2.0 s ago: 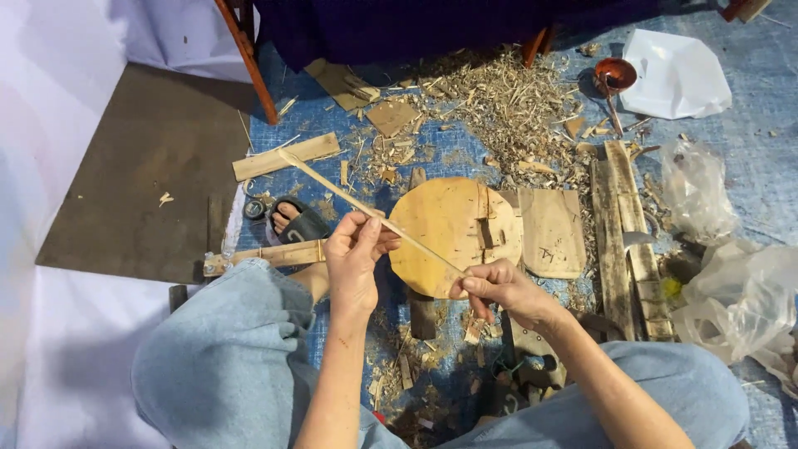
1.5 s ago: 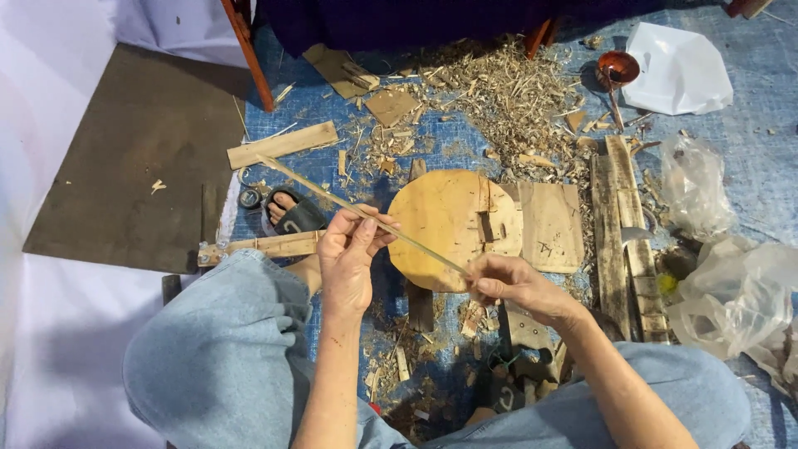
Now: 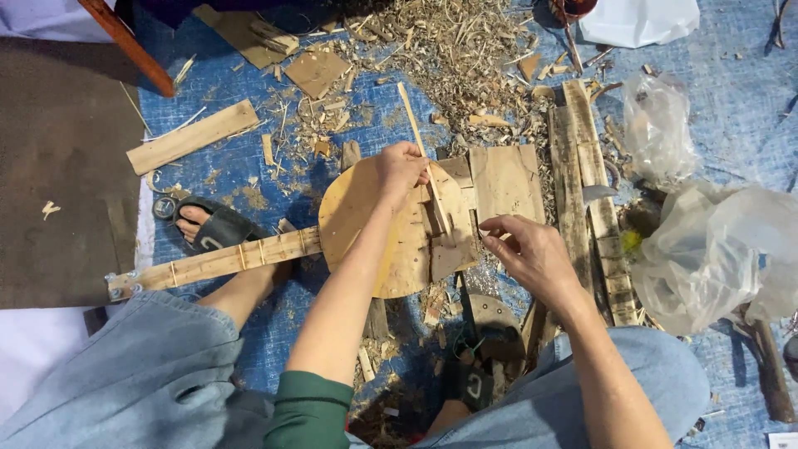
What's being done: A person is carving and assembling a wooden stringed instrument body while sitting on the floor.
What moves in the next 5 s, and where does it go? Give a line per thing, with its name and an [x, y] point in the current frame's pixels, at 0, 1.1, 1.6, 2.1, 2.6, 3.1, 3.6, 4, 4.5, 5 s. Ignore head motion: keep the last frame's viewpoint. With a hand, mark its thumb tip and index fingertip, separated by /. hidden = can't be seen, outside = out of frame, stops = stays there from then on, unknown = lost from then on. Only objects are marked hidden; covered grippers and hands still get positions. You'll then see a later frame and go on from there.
thin bamboo strip: [423, 158] [426, 165] [398, 178] [275, 236] [354, 216] [363, 238] [401, 175] [417, 159] [427, 160] [403, 187]
left hand: [424, 160]/[422, 153] [426, 163]/[424, 156] [401, 184]/[403, 180] [277, 239]/[271, 231] [369, 224]/[356, 215] [404, 249]/[391, 246] [416, 193]/[418, 192] [425, 177]/[426, 174] [434, 178]/[432, 169] [424, 215]/[414, 207]
right hand: [485, 239]/[480, 227] [523, 220]/[523, 212] [495, 227]/[493, 218] [463, 216]/[467, 218] [415, 283]/[408, 280] [449, 268]/[449, 274] [501, 229]/[496, 215] [495, 217]/[491, 205] [497, 211]/[492, 202] [438, 263]/[437, 261]

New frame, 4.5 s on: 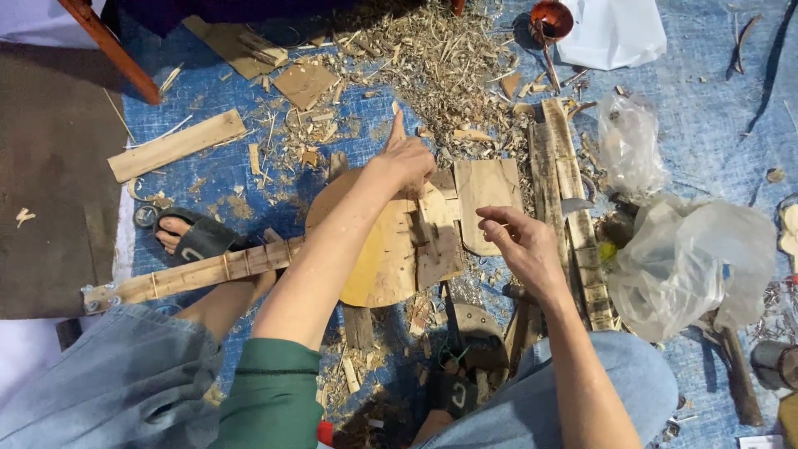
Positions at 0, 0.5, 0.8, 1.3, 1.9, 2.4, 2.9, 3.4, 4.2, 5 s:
thin bamboo strip: [414, 171] [391, 196] [366, 213] [345, 261] [346, 266] [350, 265] [417, 169] [398, 176] [415, 169] [418, 170]
left hand: [421, 189]/[419, 180] [412, 225]/[402, 217] [383, 231]/[367, 195] [405, 279]/[389, 277] [401, 275]/[388, 276] [408, 272]/[401, 271] [402, 258]/[397, 236] [409, 191]/[410, 197] [417, 177]/[418, 175] [420, 179]/[418, 173]
right hand: [483, 221]/[478, 213] [426, 272]/[424, 269] [409, 284]/[413, 297] [421, 289]/[428, 303] [439, 282]/[424, 281] [421, 270]/[421, 273] [456, 238]/[449, 235] [458, 225]/[456, 212] [512, 203]/[503, 196] [527, 199]/[518, 191]

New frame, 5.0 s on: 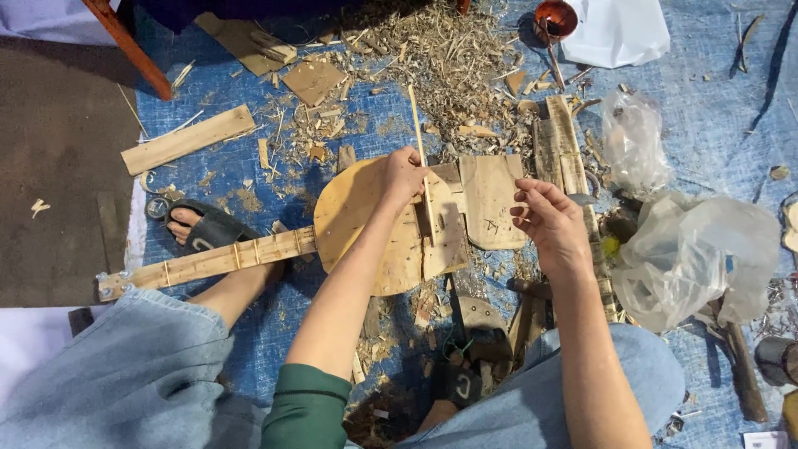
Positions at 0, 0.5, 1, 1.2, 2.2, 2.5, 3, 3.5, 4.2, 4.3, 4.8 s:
thin bamboo strip: [423, 163] [423, 163] [423, 163] [421, 162] [421, 161] [421, 160] [421, 162] [421, 162] [418, 161] [420, 153] [398, 170]
left hand: [425, 172]/[423, 167] [426, 172]/[423, 166] [424, 171]/[421, 164] [423, 170]/[421, 164] [422, 167]/[419, 160] [420, 167]/[419, 160] [422, 168]/[420, 161] [421, 169]/[419, 161] [421, 169]/[420, 161] [420, 169]/[419, 160] [430, 203]/[449, 166]
right hand: [530, 189]/[522, 182] [518, 194]/[510, 187] [511, 196]/[504, 191] [509, 196]/[502, 190] [503, 197]/[496, 191] [503, 197]/[496, 191] [501, 197]/[494, 191] [498, 198]/[491, 192] [491, 199]/[484, 194] [477, 204]/[471, 198] [445, 221]/[438, 226]

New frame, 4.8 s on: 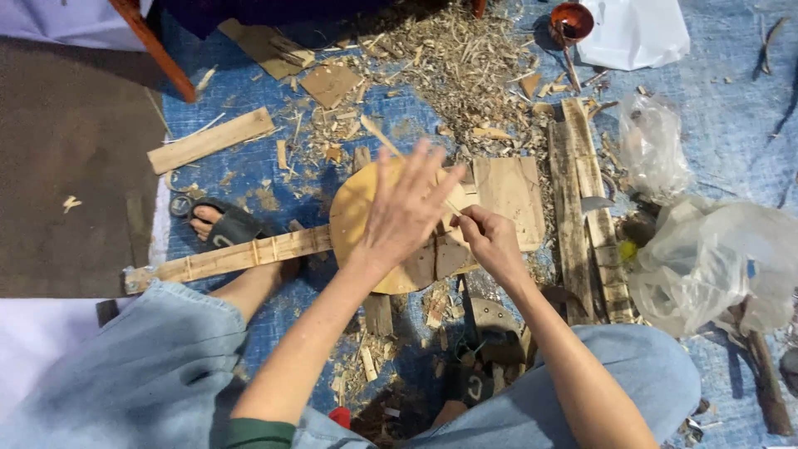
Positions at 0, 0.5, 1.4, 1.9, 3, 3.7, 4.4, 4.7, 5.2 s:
thin bamboo strip: [411, 168] [389, 194] [379, 207] [372, 216] [432, 293] [427, 314] [390, 290] [367, 299] [360, 286]
left hand: [443, 201]/[463, 164] [449, 222]/[434, 216] [443, 219]/[430, 220] [445, 233]/[437, 246] [417, 311]/[435, 298] [423, 325]/[437, 306] [396, 304]/[403, 285] [372, 292]/[370, 297] [361, 280]/[363, 275]
right hand: [458, 219]/[451, 224] [455, 229]/[455, 228] [453, 227]/[453, 231] [450, 242]/[454, 255] [443, 273]/[440, 276] [437, 286]/[439, 297] [499, 300]/[505, 284] [710, 278]/[696, 272] [578, 284]/[590, 287]

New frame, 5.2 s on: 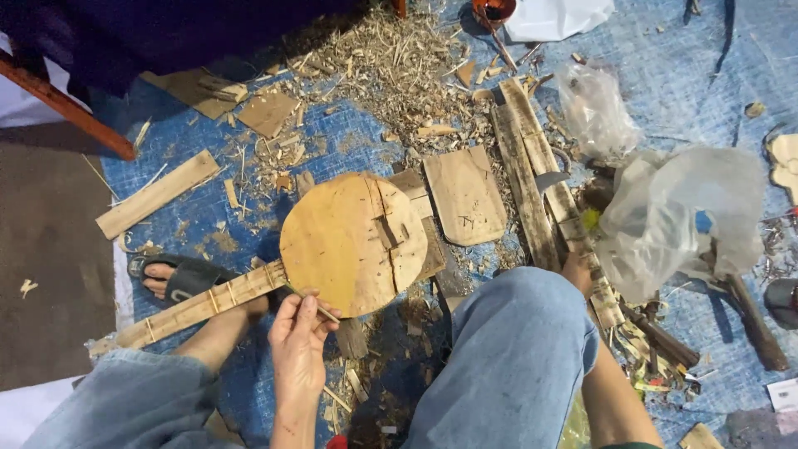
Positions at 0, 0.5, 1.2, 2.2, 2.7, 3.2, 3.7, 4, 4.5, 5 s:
thin bamboo strip: [314, 307] [326, 293] [329, 294] [334, 385] [356, 399] [343, 419] hidden hidden hidden hidden
curved machete knife: [546, 186] [548, 204] [546, 209] [347, 428] outside outside outside outside outside outside
left hand: [314, 300]/[317, 295] [331, 295]/[335, 283] [335, 296]/[340, 279] [333, 390]/[351, 371] [337, 418]/[349, 417] [333, 432]/[352, 414] [337, 424]/[346, 418] [328, 434]/[343, 429] outside/[343, 444] [319, 415]/[323, 415]
right hand: [554, 261]/[567, 262] [550, 264]/[547, 266] [579, 269]/[582, 263] [460, 436]/[421, 349] outside/[351, 367] outside/[356, 375] outside/[359, 380] outside/[357, 381] [382, 440]/[385, 338] outside/[352, 367]

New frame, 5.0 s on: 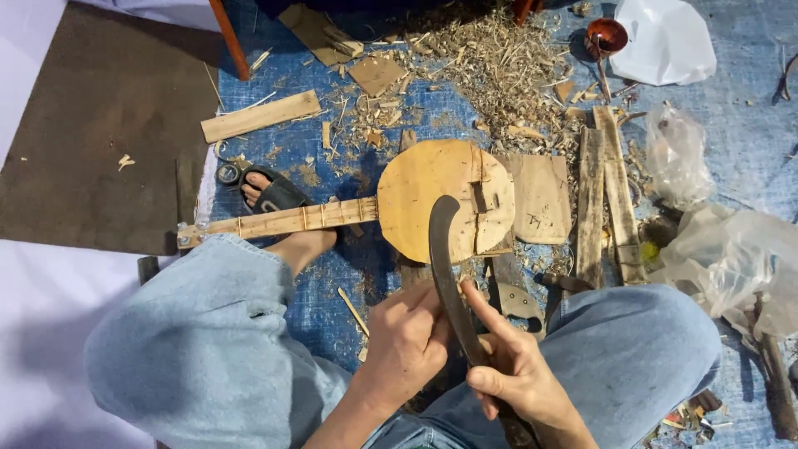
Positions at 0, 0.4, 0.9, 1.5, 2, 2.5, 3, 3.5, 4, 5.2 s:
thin bamboo strip: hidden hidden hidden hidden hidden hidden hidden hidden [417, 309] [450, 290]
curved machete knife: [451, 302] [451, 301] [443, 305] [457, 311] [446, 309] [447, 310] [445, 310] [444, 311] [494, 294] [499, 300]
left hand: [453, 300]/[457, 301] [459, 300]/[458, 302] [463, 318]/[449, 300] [448, 304]/[463, 307] [439, 304]/[435, 319] [439, 296]/[437, 309] [433, 300]/[430, 312] [435, 297]/[435, 304] [414, 284]/[421, 281] [431, 296]/[436, 297]
right hand: [465, 373]/[467, 282] [470, 374]/[462, 287] [464, 376]/[452, 301] [466, 385]/[465, 291] [457, 369]/[458, 291] [454, 361]/[452, 282] [454, 362]/[450, 286] [455, 364]/[448, 284] [505, 327]/[468, 267] [516, 344]/[475, 280]

